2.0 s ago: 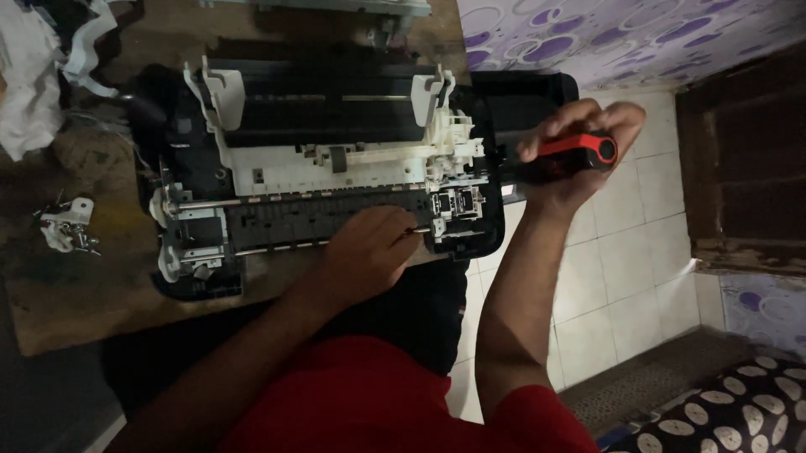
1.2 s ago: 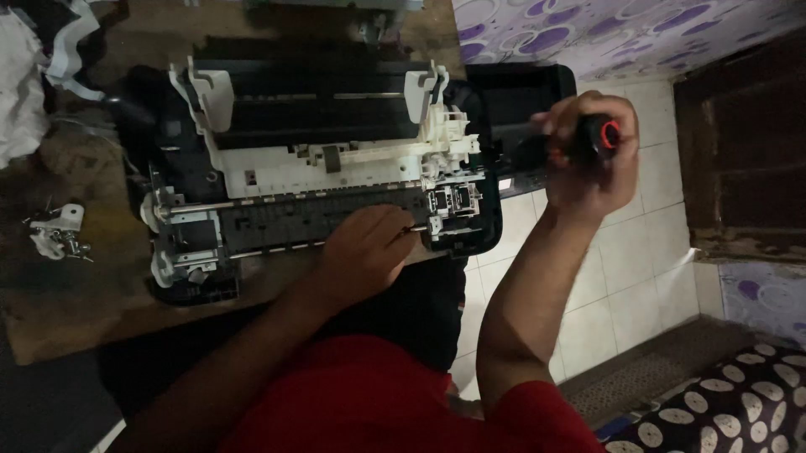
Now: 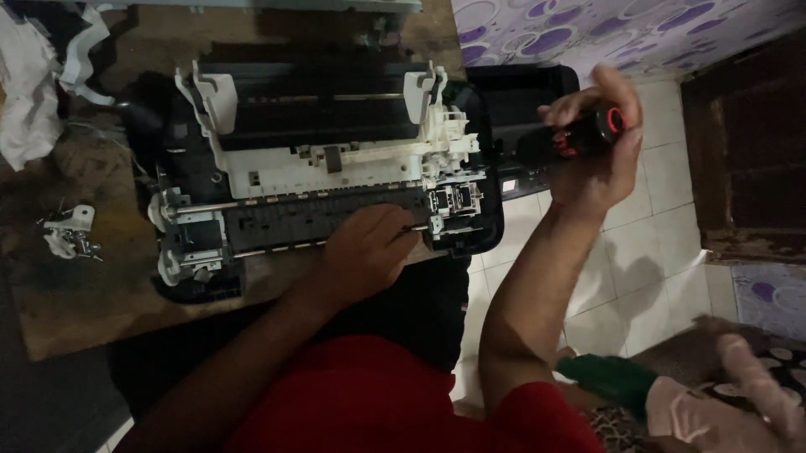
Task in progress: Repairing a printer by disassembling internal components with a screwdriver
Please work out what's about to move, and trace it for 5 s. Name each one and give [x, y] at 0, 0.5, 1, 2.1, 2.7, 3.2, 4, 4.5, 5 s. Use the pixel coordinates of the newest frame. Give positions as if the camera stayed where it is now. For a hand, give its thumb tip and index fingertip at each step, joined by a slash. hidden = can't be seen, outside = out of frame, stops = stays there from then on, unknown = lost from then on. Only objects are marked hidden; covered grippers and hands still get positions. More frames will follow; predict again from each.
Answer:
red and black screwdriver: [574, 137] [576, 129] [578, 144] [570, 135] [571, 130] [566, 157] [559, 127] [570, 136] [574, 154]
right hand: [632, 133]/[594, 82] [614, 139]/[585, 84] [594, 158]/[583, 105] [564, 133]/[599, 104] [589, 149]/[577, 92] [585, 181]/[574, 139] [601, 143]/[558, 96] [600, 149]/[563, 103] [621, 176]/[547, 137]

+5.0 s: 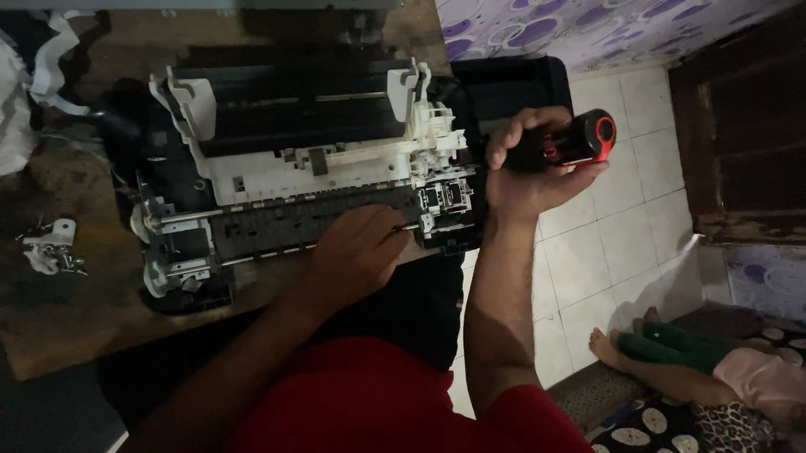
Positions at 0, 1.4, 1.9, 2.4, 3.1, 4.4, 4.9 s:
red and black screwdriver: [559, 145] [529, 165] [509, 168] [502, 160] [521, 146] [532, 167] [503, 190]
left hand: [404, 238]/[405, 233] [379, 220]/[393, 205] [376, 220]/[384, 210] [385, 221]/[388, 214] [397, 231]/[395, 221] [463, 184]/[468, 164] [452, 172]/[444, 181]
right hand: [607, 166]/[532, 128] [583, 193]/[506, 145] [556, 198]/[490, 149] [533, 185]/[487, 140] [501, 142]/[537, 102] [604, 179]/[534, 174] [646, 202]/[561, 138]

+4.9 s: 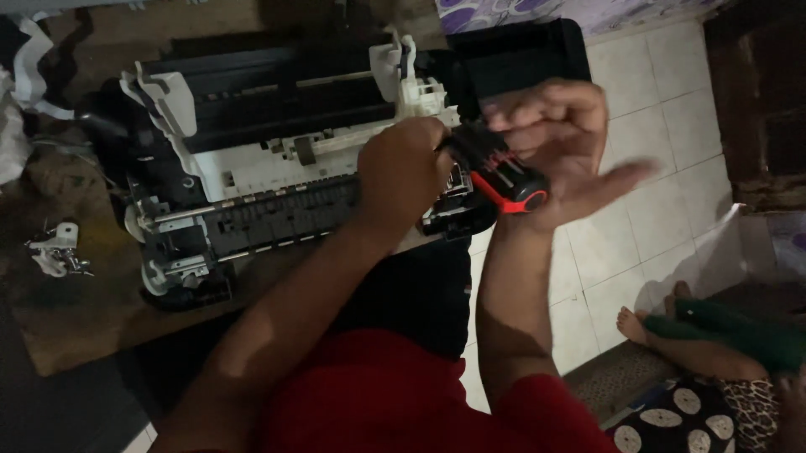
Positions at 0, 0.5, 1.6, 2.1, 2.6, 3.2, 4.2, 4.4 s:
red and black screwdriver: [494, 170] [451, 189] [509, 139] [498, 130] [515, 131] [520, 134] [504, 126] [509, 138]
right hand: [648, 174]/[546, 108] [521, 247]/[467, 191] [490, 124]/[529, 83] [485, 120]/[527, 73] [503, 113]/[540, 85] [506, 135]/[539, 90] [486, 137]/[514, 76] [470, 140]/[531, 68]

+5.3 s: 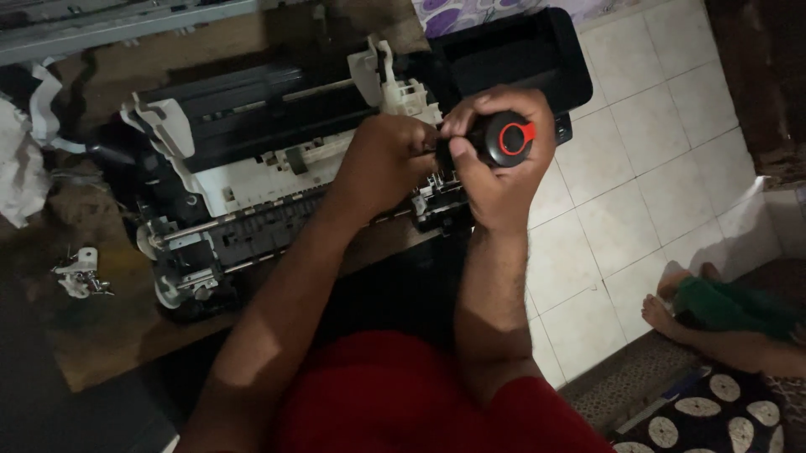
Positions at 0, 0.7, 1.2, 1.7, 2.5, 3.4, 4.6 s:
red and black screwdriver: [494, 140] [493, 140] [486, 133] [497, 142] [501, 152] [494, 197] [518, 150]
left hand: [441, 163]/[418, 168] [430, 157]/[414, 164] [436, 157]/[426, 156] [453, 161]/[432, 157] [422, 168]/[428, 147] [422, 179]/[410, 172] [417, 162]/[408, 161]
right hand: [454, 133]/[484, 110] [456, 130]/[486, 110] [443, 135]/[508, 79] [447, 139]/[517, 86] [471, 154]/[499, 103] [465, 221]/[468, 175] [469, 149]/[499, 98]

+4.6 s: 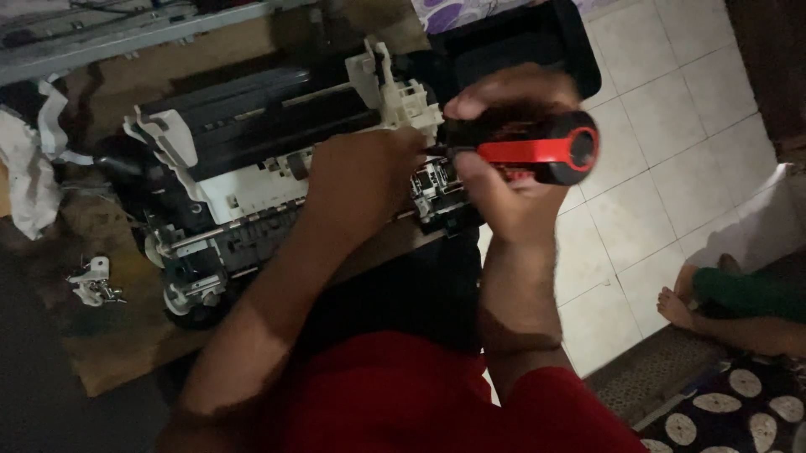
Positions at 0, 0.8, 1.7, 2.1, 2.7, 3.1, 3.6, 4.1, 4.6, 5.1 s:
red and black screwdriver: [519, 150] [548, 145] [518, 135] [545, 147] [514, 202] [470, 239] [426, 252] [442, 249] [467, 242] [468, 228]
left hand: [418, 163]/[409, 162] [374, 155]/[385, 150] [342, 195]/[351, 192] [357, 188]/[364, 185] [381, 185]/[399, 200] [197, 264]/[223, 247] [30, 280]/[53, 284] [3, 309]/[46, 277] outside/[6, 286] [111, 298]/[56, 272]
right hand: [464, 155]/[494, 100] [495, 131]/[500, 121] [448, 130]/[463, 125] [483, 132]/[498, 122] [448, 195]/[458, 170] [432, 244]/[435, 211] [384, 260]/[393, 231] [403, 256]/[407, 227] [427, 251]/[429, 217] [429, 227]/[430, 204]

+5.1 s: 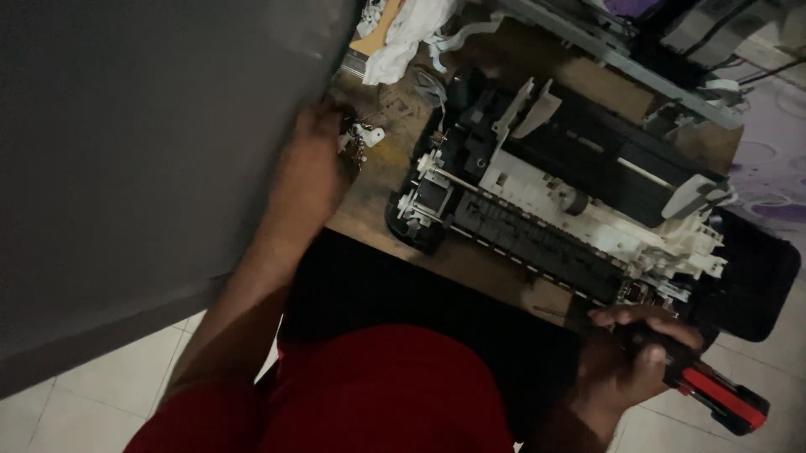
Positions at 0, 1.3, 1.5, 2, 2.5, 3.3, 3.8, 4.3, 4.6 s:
red and black screwdriver: [689, 375] [686, 352] [686, 353] [686, 351] [683, 350] stops
left hand: [348, 160]/[343, 115] [337, 148]/[332, 131] [338, 149]/[329, 131] [345, 161]/[324, 129] [336, 144]/[332, 140] [355, 172]/[355, 180] [368, 160]/[355, 131] [376, 140]/[366, 109] [376, 141]/[366, 118]
right hand: [655, 344]/[655, 325] [657, 329]/[650, 313] [658, 329]/[651, 313] [656, 327]/[650, 311] [654, 326]/[649, 311] stops

